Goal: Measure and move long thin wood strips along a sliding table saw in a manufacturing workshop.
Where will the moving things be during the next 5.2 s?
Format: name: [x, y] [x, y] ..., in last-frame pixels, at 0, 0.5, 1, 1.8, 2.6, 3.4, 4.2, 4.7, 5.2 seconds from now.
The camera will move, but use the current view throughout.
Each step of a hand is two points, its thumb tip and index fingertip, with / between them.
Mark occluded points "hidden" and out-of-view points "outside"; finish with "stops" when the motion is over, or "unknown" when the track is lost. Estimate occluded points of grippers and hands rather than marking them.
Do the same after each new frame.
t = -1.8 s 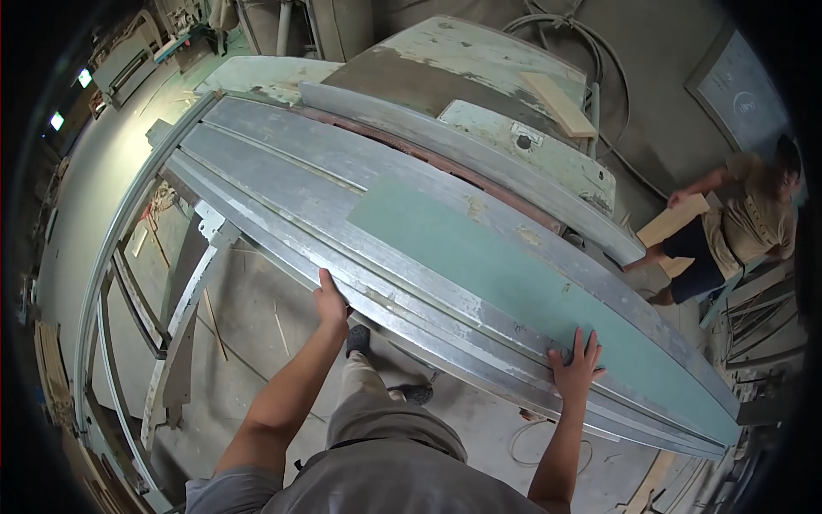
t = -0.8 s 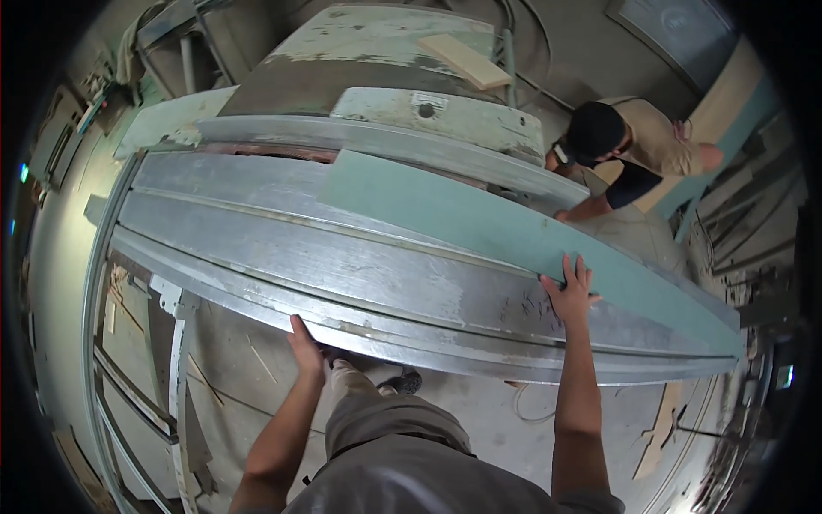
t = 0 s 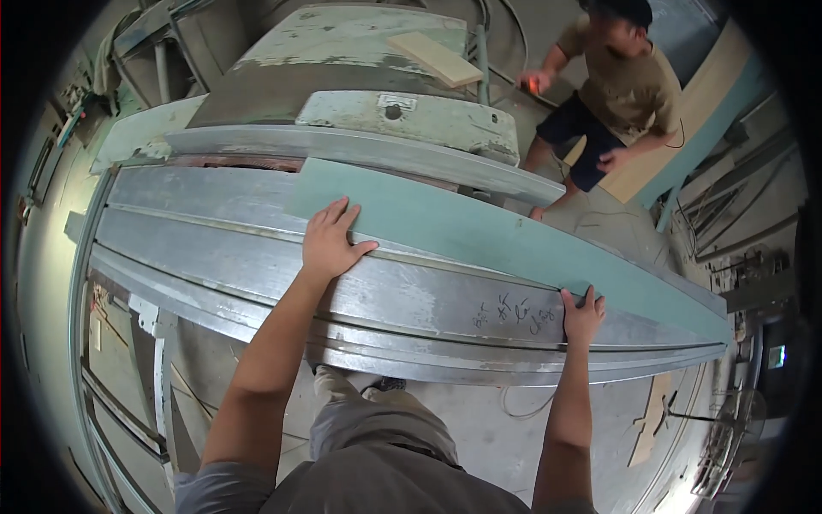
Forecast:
long green wood strip: [529, 249] [518, 243] [509, 243] [530, 236] [559, 226] stops
left hand: [375, 244]/[357, 208] [372, 232]/[355, 206] [372, 232]/[355, 205] [362, 228]/[348, 201] [385, 295]/[383, 265] [278, 412]/[278, 393] [236, 472]/[250, 457] [242, 464]/[253, 450] [240, 468]/[248, 459]
right hand: [565, 294]/[594, 287] [564, 284]/[592, 274] [563, 279]/[592, 269] [558, 273]/[585, 266] [439, 461]/[439, 458] [433, 419]/[438, 411] [382, 498]/[388, 473] [367, 497]/[374, 470] [352, 508]/[358, 481]

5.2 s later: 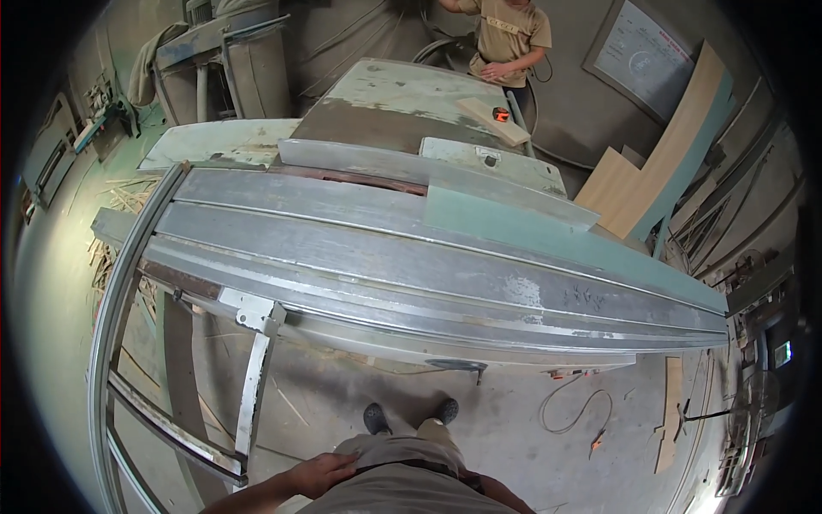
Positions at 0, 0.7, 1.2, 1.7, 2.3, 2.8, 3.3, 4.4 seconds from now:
left hand: [343, 480]/[356, 467] [342, 487]/[354, 468] [356, 499]/[370, 480] outside outside outside [515, 511]/[527, 510] outside
right hand: [465, 500]/[463, 475] outside/[452, 489] outside/[447, 508] outside outside outside outside outside

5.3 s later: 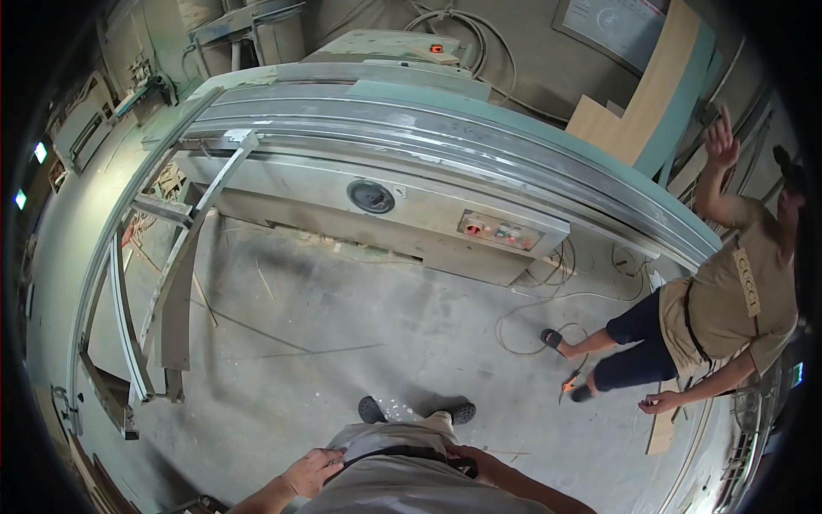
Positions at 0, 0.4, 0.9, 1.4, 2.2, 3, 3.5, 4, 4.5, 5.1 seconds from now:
left hand: [332, 477]/[343, 463] [318, 482]/[326, 470] [342, 507]/[347, 493] outside outside [126, 499]/[124, 498] [86, 436]/[86, 429] [106, 415]/[110, 415] [97, 393]/[101, 394] [87, 322]/[90, 324]
right hand: [457, 479]/[447, 447] [445, 487]/[430, 456] [448, 432]/[441, 438] [404, 439]/[386, 428] [214, 484]/[211, 490] [84, 429]/[80, 421] [75, 393]/[76, 387] [76, 396]/[75, 389] [70, 382]/[75, 381] [76, 286]/[82, 282]

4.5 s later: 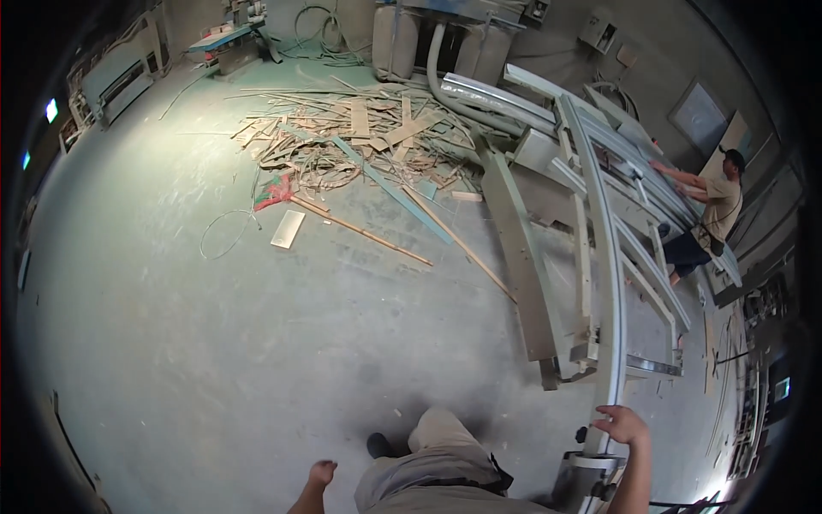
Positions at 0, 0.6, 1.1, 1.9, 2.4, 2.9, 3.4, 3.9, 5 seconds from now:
left hand: [338, 462]/[333, 461] [300, 321]/[300, 324] [285, 231]/[287, 236] [329, 120]/[328, 122] [400, 75]/[400, 77] [425, 75]/[424, 78] [494, 70]/[499, 68] [513, 76]/[516, 74] [510, 75]/[515, 73]
right hand: [596, 423]/[600, 411] [424, 237]/[425, 232] [435, 233]/[436, 238] [416, 85]/[418, 89] [422, 68]/[425, 73] [429, 71]/[430, 76] [457, 71]/[459, 76] [465, 76]/[467, 81] [479, 79]/[481, 84]

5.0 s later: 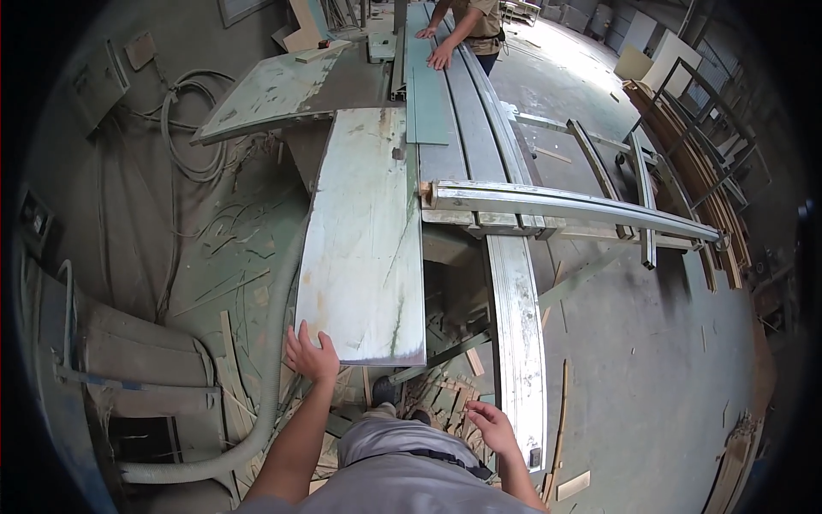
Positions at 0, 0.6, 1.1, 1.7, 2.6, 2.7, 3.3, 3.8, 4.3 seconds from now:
aluminium sliding saw table with crosscut fence: [471, 109] [471, 109] [471, 109] [471, 109] [464, 120] [467, 122] stops
right hand: [470, 416]/[468, 407] [470, 416]/[469, 408] [469, 414]/[468, 404] [460, 334]/[461, 323] [430, 195]/[434, 193] [432, 197]/[437, 196] [432, 207]/[436, 205] stops

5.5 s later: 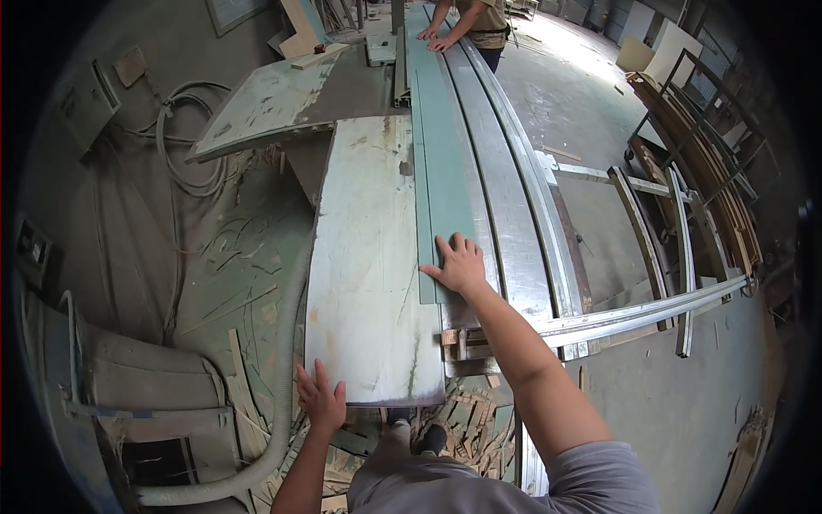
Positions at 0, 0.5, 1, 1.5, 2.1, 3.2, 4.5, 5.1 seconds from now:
long green wood strip: [437, 135] [436, 134] [435, 133] [434, 132] [426, 116] [404, 94] [384, 66] [387, 43]
aluminium sliding saw table with crosscut fence: [491, 167] [491, 166] [491, 165] [492, 164] hidden [475, 128] hidden [469, 81]

